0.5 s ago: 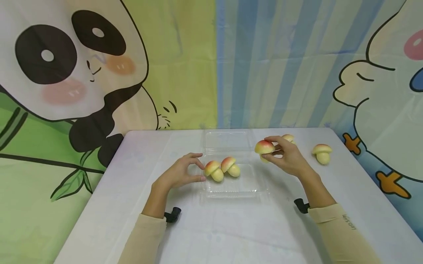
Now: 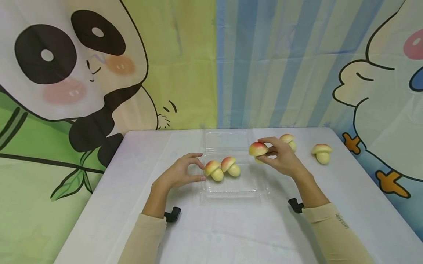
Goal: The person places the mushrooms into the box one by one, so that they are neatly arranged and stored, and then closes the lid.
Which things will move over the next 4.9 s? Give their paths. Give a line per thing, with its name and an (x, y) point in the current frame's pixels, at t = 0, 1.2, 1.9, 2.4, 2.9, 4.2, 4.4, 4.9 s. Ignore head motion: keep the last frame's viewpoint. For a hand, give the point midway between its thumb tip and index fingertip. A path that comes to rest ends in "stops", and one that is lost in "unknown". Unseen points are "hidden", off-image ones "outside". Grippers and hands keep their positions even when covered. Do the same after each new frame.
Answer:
red-capped yellow toy mushroom: (258, 151) (248, 160) (246, 164) stops
right hand: (258, 151) (246, 160) (243, 164) (243, 162) (244, 157) (279, 150) (282, 150) (295, 148)

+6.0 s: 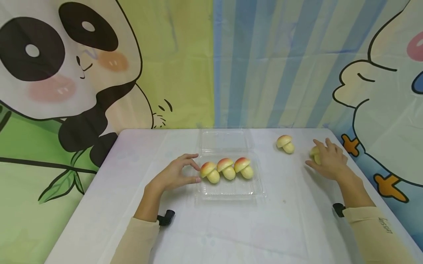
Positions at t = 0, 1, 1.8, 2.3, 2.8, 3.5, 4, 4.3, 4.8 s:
red-capped yellow toy mushroom: (317, 154) (317, 159) (309, 163) (295, 159) (285, 156) (274, 154) (260, 158) (253, 160) (240, 167)
right hand: (310, 151) (312, 159) (305, 160) (292, 155) (282, 152) (271, 152) (258, 157) (251, 158) (239, 168)

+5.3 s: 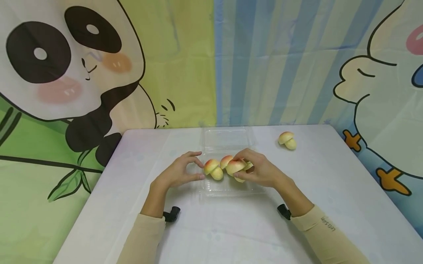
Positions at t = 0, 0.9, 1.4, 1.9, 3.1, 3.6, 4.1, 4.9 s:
red-capped yellow toy mushroom: (236, 169) (229, 178) (230, 180) stops
right hand: (233, 170) (225, 180) (225, 183) (224, 183) (234, 171) (247, 160) (260, 151) (274, 144)

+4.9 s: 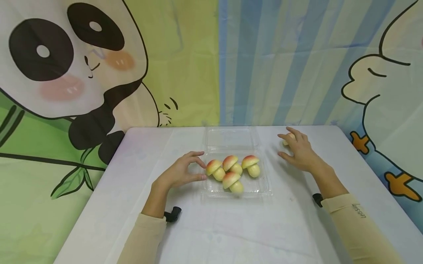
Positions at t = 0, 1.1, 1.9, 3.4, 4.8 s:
pale yellow toy mushroom with pink tip: (290, 139) (291, 142) (292, 149) (285, 155) (263, 161)
right hand: (278, 145) (289, 143) (289, 150) (284, 153) (264, 161)

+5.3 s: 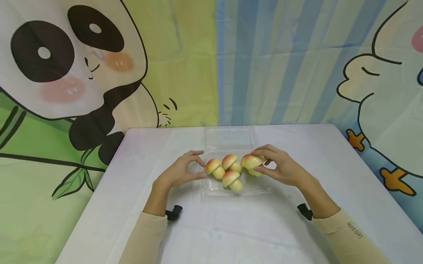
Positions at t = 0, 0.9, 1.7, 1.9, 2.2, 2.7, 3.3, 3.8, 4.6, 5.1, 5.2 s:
pale yellow toy mushroom with pink tip: (254, 164) (250, 175) (247, 178) stops
left hand: (204, 174) (204, 174) (204, 173) (204, 173) (205, 171) (204, 164) (205, 167) (203, 173) stops
right hand: (253, 164) (248, 174) (245, 176) (245, 178) (244, 177) (250, 156) (256, 138) (257, 128) (263, 129) (268, 136) (269, 139)

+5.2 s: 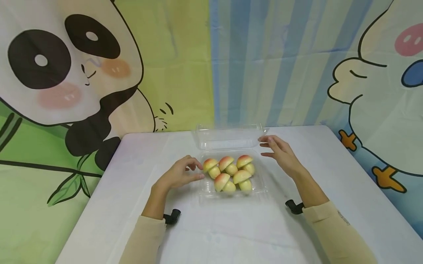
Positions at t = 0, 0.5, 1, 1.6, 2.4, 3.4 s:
clear plastic box with hinged lid: (231, 163) (232, 169) (231, 172) (230, 172) (231, 168) (232, 167)
left hand: (201, 174) (194, 174) (192, 179) (192, 185) (195, 189) (196, 189)
right hand: (263, 140) (263, 154) (261, 166) (262, 175) (264, 188) (266, 185)

